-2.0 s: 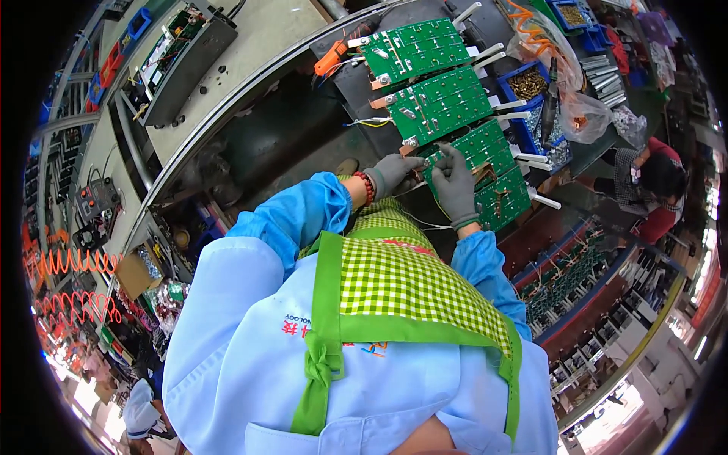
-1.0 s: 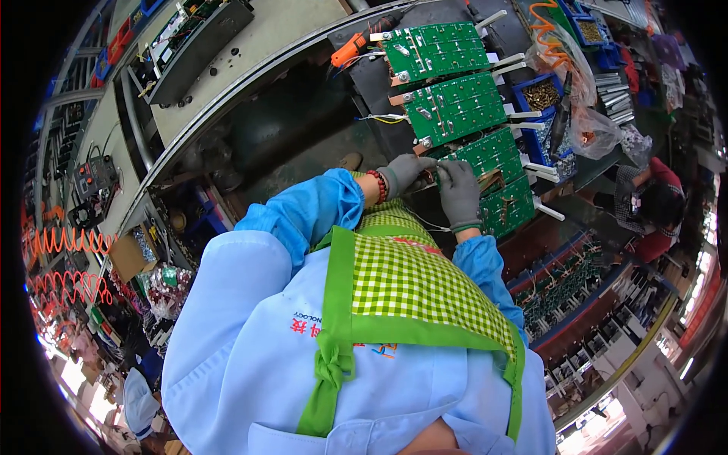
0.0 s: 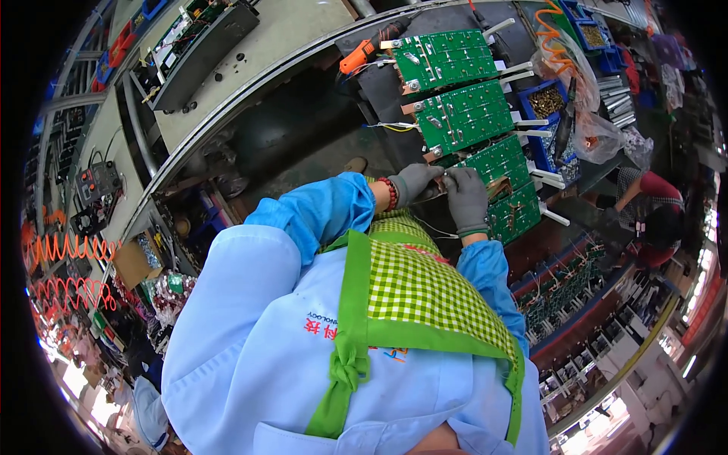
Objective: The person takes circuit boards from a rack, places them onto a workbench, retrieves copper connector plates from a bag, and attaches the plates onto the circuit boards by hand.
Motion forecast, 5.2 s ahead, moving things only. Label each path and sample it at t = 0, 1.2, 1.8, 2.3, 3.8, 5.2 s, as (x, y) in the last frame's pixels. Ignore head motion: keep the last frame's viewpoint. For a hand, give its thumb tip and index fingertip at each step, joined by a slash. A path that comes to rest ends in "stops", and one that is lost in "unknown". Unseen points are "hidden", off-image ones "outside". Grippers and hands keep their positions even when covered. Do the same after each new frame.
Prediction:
bent copper connector plate: (439, 182) (441, 185) (426, 175) (412, 175) (431, 181) (444, 187)
left hand: (443, 178)/(443, 185) (439, 164)/(444, 169) (410, 171)/(422, 159) (398, 174)/(411, 163) (415, 158)/(422, 159) (434, 171)/(438, 167)
right hand: (448, 178)/(451, 173) (442, 180)/(444, 174) (431, 170)/(435, 163) (429, 175)/(430, 168) (431, 175)/(433, 171) (444, 186)/(449, 184)

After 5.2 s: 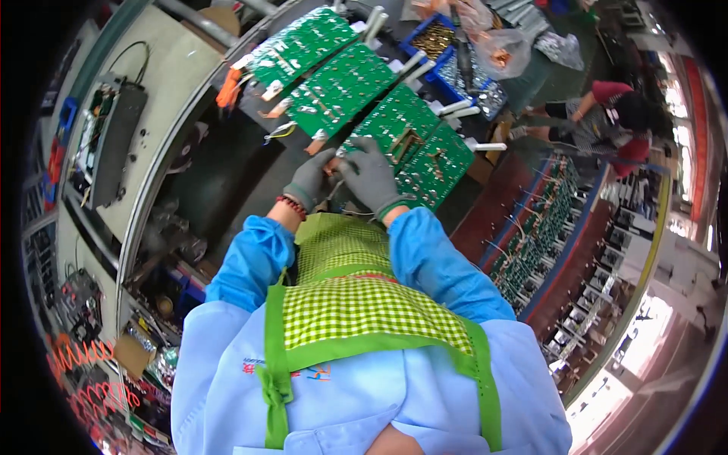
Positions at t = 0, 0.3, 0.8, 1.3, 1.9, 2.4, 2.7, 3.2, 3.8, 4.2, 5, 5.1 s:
bent copper connector plate: hidden (400, 143) (390, 144) (423, 215) (417, 226) hidden hidden hidden (417, 225) (402, 214) (365, 189) (363, 187)
green circuit board: (435, 166) (435, 166) (435, 166) (435, 166) (416, 165) (417, 170) (430, 175) stops
left hand: (331, 158)/(336, 153) (317, 188)/(316, 176) (325, 213)/(339, 214) (353, 195)/(362, 189) (342, 184)/(348, 185) (337, 203)/(345, 203) (330, 207)/(337, 199) (339, 192)/(346, 192) (356, 183)/(363, 178) (350, 188)/(361, 179) (348, 178)/(361, 174) (349, 179)/(361, 176)
right hand: (340, 168)/(346, 163) (413, 169)/(419, 163) (405, 152)/(401, 148) (420, 203)/(423, 197) (411, 212)/(408, 220) (418, 222)/(418, 226) (441, 237)/(433, 211) (368, 234)/(375, 220) (413, 231)/(403, 210) (403, 190)/(402, 184) (373, 203)/(376, 196) (368, 203)/(374, 196)

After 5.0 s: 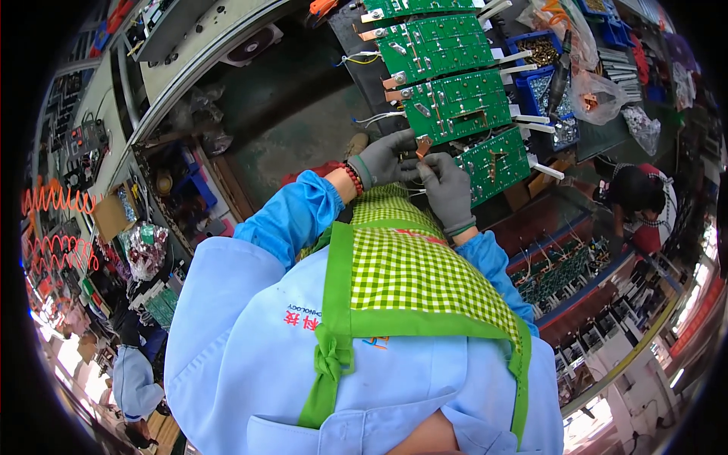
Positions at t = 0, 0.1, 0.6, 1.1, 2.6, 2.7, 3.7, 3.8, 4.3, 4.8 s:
bent copper connector plate: (422, 149) (420, 148) (419, 153) (409, 150) (404, 149) (405, 148) (420, 149) (420, 147) (422, 151) (416, 148)
left hand: (409, 132)/(422, 135) (410, 134)/(421, 137) (422, 145)/(424, 150) (414, 142)/(417, 150) (411, 142)/(413, 148) (411, 143)/(414, 150) (421, 140)/(426, 147) (420, 138)/(425, 145) (420, 142)/(421, 148) (416, 133)/(423, 141)
right hand: (422, 166)/(429, 161) (419, 163)/(426, 160) (447, 159)/(452, 144) (563, 141)/(565, 138) (583, 107)/(582, 102) (591, 106)/(590, 99) (431, 135)/(431, 125) (437, 136)/(436, 127) (431, 142)/(432, 133) (429, 148)/(427, 137)

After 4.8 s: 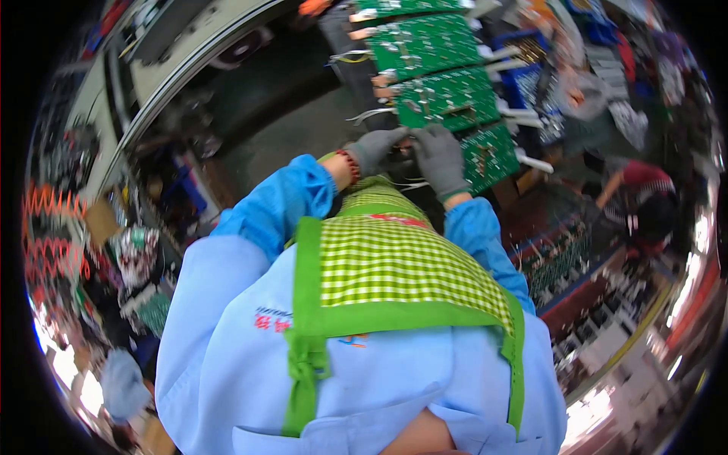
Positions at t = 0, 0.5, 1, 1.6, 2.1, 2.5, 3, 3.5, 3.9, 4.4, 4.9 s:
bent copper connector plate: (481, 158) (481, 158) (481, 158) (481, 158) hidden hidden hidden hidden (482, 160) (480, 162) (434, 177)
left hand: (403, 129)/(410, 138) (393, 122)/(403, 132) (397, 124)/(406, 135) (395, 126)/(403, 140) (402, 126)/(410, 136) (395, 129)/(402, 142) (399, 173)/(410, 162) (407, 160)/(412, 166) (412, 160)/(414, 166) (422, 166)/(423, 159) (415, 168)/(425, 163)
right hand: (417, 144)/(415, 132) (405, 146)/(405, 136) (405, 137)/(411, 132) (403, 143)/(412, 132) (411, 154)/(420, 141) (426, 147)/(436, 140) (461, 109)/(466, 103) (465, 114)/(455, 105) (489, 161)/(496, 156) (472, 176)/(477, 174) (443, 190)/(447, 181)

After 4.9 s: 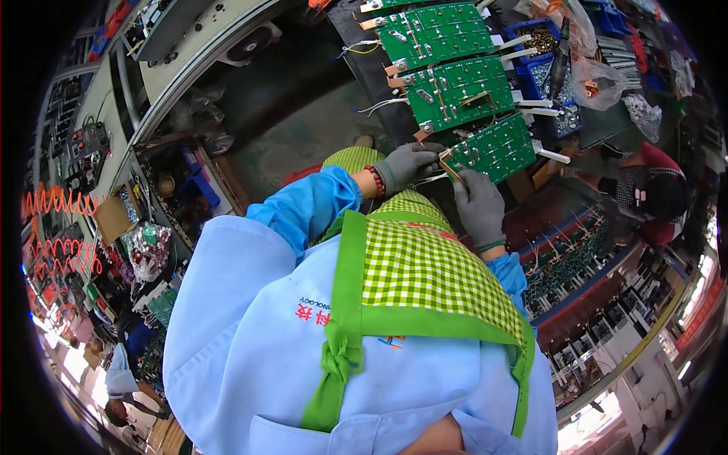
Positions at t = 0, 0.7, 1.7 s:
bent copper connector plate: (450, 169) (439, 162) (430, 163)
right hand: (459, 183)/(464, 174) (440, 174)/(446, 172) (557, 121)/(560, 118)

